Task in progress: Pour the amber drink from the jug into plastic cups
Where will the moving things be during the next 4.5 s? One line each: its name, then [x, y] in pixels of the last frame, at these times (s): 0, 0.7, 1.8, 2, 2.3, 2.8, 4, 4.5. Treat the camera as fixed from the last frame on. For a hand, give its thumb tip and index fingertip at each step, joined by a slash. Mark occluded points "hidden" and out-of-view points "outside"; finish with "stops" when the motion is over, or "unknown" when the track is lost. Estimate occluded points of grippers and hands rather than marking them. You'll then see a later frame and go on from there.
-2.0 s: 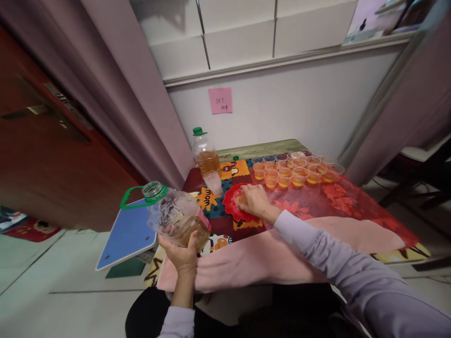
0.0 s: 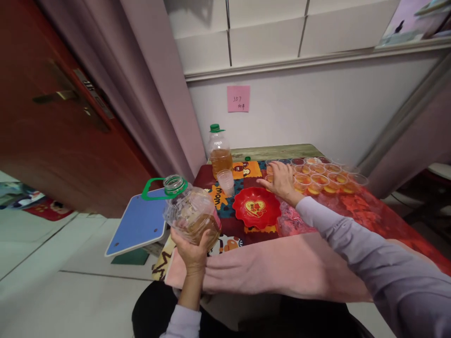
open plastic jug with green handle: [192, 213] [193, 215] [194, 210] [206, 206] [214, 211] [214, 216] stops
clear plastic cup: hidden [224, 180] [259, 203] stops
left hand: [208, 227]/[173, 221] [209, 229]/[175, 222] [209, 223]/[179, 216] [214, 223]/[186, 203] [214, 227]/[198, 202] [211, 232]/[204, 204] [211, 233]/[207, 202] [211, 230]/[207, 200]
right hand: [256, 178]/[265, 166] [227, 181]/[227, 183] [263, 206]/[271, 189] [261, 208]/[267, 194] [258, 204]/[262, 195] [261, 204]/[263, 197] stops

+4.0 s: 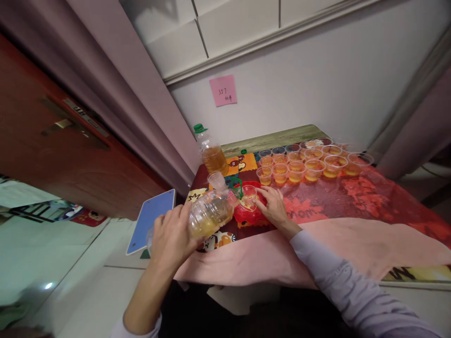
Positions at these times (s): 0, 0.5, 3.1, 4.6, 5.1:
open plastic jug with green handle: [202, 218] [202, 217] [190, 214] stops
clear plastic cup: [249, 198] [248, 198] [250, 196] [335, 168] [360, 177]
left hand: [199, 234]/[192, 205] [198, 231]/[192, 203] [203, 224]/[174, 222] [205, 223]/[175, 220] unknown
right hand: [255, 198]/[255, 190] [255, 198]/[256, 192] [245, 199]/[250, 181] [313, 170]/[323, 158] [218, 183]/[214, 183]

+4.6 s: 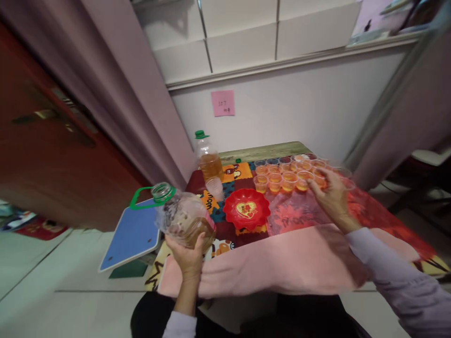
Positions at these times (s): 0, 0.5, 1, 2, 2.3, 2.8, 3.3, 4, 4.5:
open plastic jug with green handle: [185, 220] [187, 221] [189, 221] [203, 224] stops
clear plastic cup: [321, 179] [340, 186] stops
clear plastic cup: hidden [213, 189] [212, 175] [244, 206] stops
right hand: [307, 179]/[313, 169] [216, 190]/[212, 189] [215, 178]/[216, 179] [243, 209]/[246, 199] stops

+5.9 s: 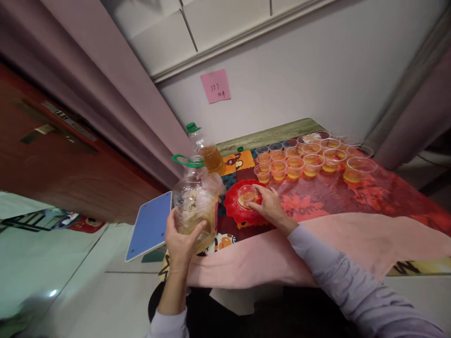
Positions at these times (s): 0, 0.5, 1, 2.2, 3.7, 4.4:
open plastic jug with green handle: [195, 207] [186, 217] [185, 214] [184, 213] [190, 214] [185, 213]
clear plastic cup: [248, 197] [246, 199] [239, 199] [331, 171] [323, 182] hidden
clear plastic cup: hidden hidden hidden hidden [238, 188] [246, 197]
left hand: [203, 219]/[177, 207] [201, 224]/[172, 224] [203, 223]/[171, 223] [205, 224]/[173, 221] [205, 227]/[174, 224] [204, 224]/[172, 221]
right hand: [246, 202]/[250, 188] [247, 201]/[253, 184] [238, 202]/[239, 184] [324, 168]/[337, 155] [241, 191]/[244, 192] unknown

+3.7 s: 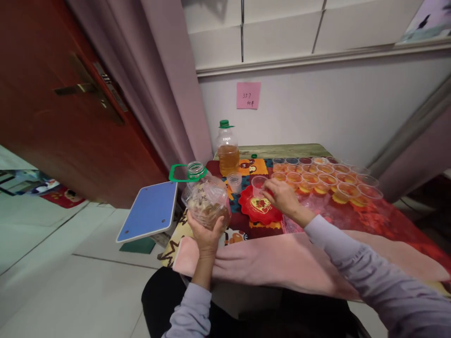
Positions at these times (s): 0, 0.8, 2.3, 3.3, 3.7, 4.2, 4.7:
open plastic jug with green handle: [208, 201] [204, 199] [203, 203] [215, 198] [217, 209] [221, 201] [223, 199]
clear plastic cup: [259, 187] [263, 198] stops
left hand: [222, 216]/[189, 208] [222, 213]/[188, 204] [220, 215]/[194, 211] [218, 213]/[197, 190] [218, 223]/[211, 194] [218, 213]/[215, 186] [221, 210]/[219, 184]

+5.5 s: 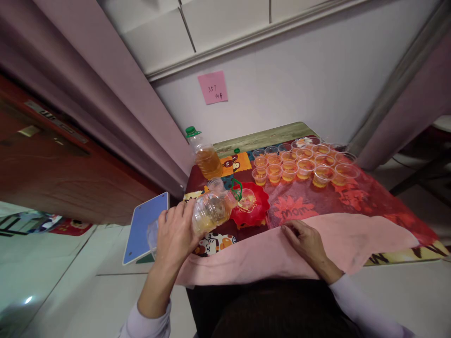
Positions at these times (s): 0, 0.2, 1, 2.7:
open plastic jug with green handle: [201, 215] [201, 215] [200, 215] [185, 227]
left hand: [201, 227]/[195, 201] [201, 226]/[195, 200] [200, 224]/[193, 201] [200, 235]/[172, 233]

